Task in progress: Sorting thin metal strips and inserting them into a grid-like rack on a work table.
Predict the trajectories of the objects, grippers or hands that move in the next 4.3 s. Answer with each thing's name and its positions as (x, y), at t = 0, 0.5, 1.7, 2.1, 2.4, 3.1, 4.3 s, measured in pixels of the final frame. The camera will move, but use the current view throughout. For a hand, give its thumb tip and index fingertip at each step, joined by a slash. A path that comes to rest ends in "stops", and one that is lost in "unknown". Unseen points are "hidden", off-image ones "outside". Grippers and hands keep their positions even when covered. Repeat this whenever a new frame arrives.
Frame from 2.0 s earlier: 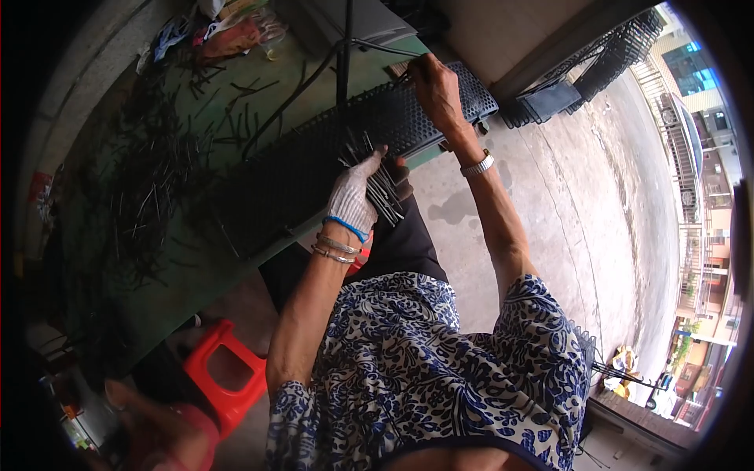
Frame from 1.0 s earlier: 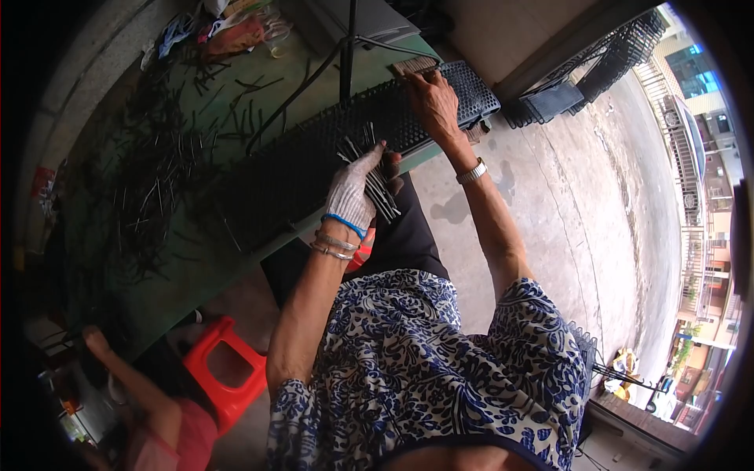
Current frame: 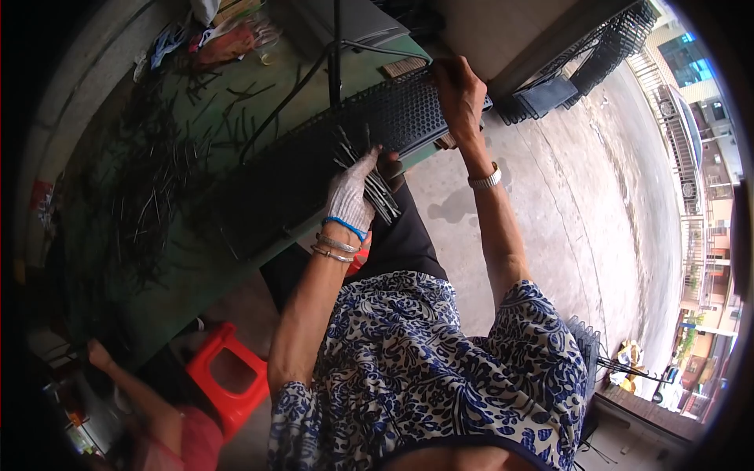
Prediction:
left hand: (372, 149)/(380, 151) (371, 149)/(382, 153) (375, 148)/(388, 155) (387, 150)/(395, 158) (380, 151)/(392, 155) (379, 150)/(393, 153) (387, 150)/(398, 164)
right hand: (435, 67)/(435, 65) (409, 70)/(407, 66) (385, 120)/(380, 117) (393, 132)/(391, 133) (433, 77)/(431, 77) (416, 70)/(413, 65) (385, 132)/(387, 136)

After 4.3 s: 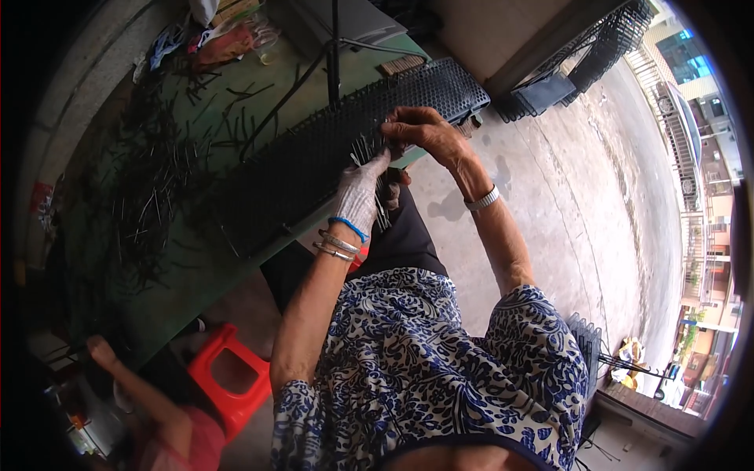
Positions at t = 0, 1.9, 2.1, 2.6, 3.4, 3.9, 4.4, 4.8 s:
bundle of thin black metal strips: (376, 183) (383, 182) (382, 179) (388, 181) (388, 197) (387, 195) (382, 185) (382, 188)
left hand: (387, 146)/(398, 161) (388, 145)/(403, 149) (390, 144)/(404, 150) (404, 152)/(416, 158) (390, 155)/(401, 160) (383, 157)/(398, 160) stops
right hand: (385, 129)/(387, 133) (414, 70)/(417, 69) (410, 86)/(419, 79) (404, 133)/(397, 128) (445, 64)/(448, 62) (416, 67)/(420, 63) (413, 64)/(415, 60) (420, 67)/(420, 63)

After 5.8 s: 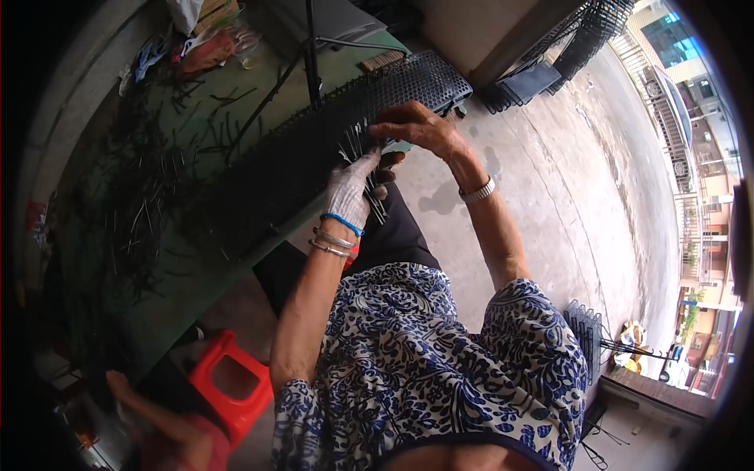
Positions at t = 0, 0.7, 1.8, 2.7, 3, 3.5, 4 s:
right hand: (379, 126)/(373, 119) (390, 128)/(387, 125) (392, 119)/(390, 126) (415, 91)/(408, 95) (429, 54)/(429, 53) (413, 47)/(415, 47) (393, 58)/(397, 55)

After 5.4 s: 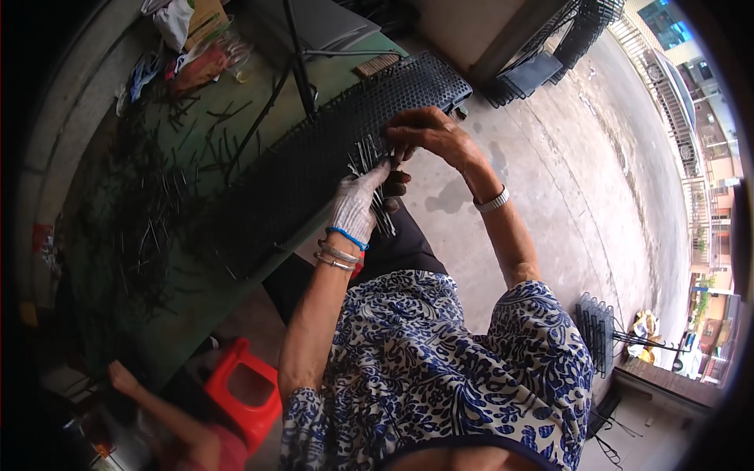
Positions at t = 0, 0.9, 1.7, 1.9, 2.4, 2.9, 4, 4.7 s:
left hand: (384, 158)/(394, 162) (372, 170)/(384, 171) (372, 155)/(386, 154) (371, 154)/(382, 153) (372, 151)/(382, 153) (384, 153)/(394, 157) stops
right hand: (392, 130)/(388, 133) (402, 63)/(400, 58) (388, 58)/(391, 53) (385, 63)/(386, 56) (394, 64)/(396, 58) (393, 121)/(391, 119) (399, 101)/(399, 106) (412, 69)/(415, 67)

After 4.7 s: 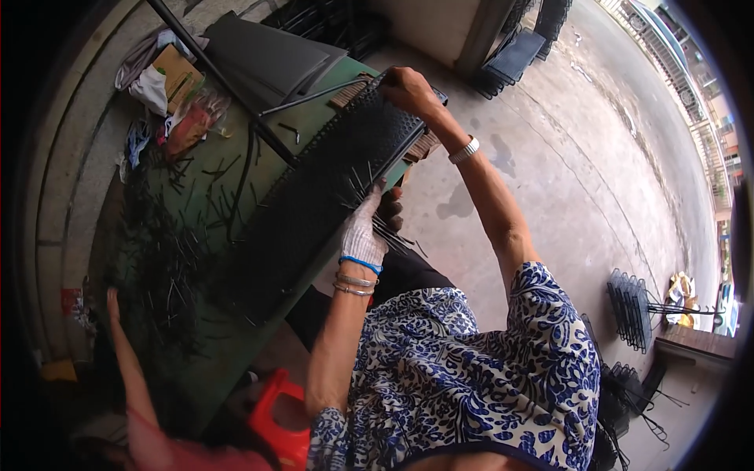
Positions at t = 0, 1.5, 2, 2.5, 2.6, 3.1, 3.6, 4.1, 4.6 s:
right hand: (382, 89)/(386, 85) (375, 74)/(376, 71) (377, 85)/(372, 78) (373, 87)/(365, 83) (372, 84)/(366, 78) (364, 72)/(362, 68) (358, 74)/(355, 68) (362, 108)/(364, 101) (390, 81)/(394, 77)

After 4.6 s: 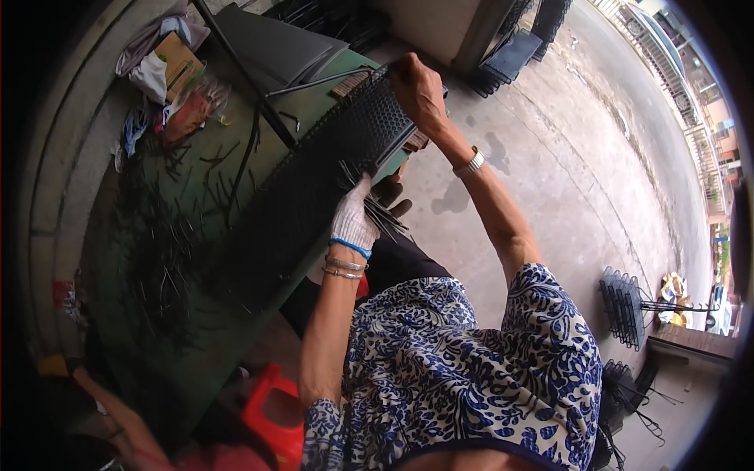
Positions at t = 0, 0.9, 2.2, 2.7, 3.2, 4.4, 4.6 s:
right hand: (392, 72)/(395, 68) (362, 121)/(367, 117) (367, 138)/(367, 129) (390, 62)/(394, 60) (373, 71)/(375, 69) (374, 76)/(375, 73) (372, 81)/(370, 76)

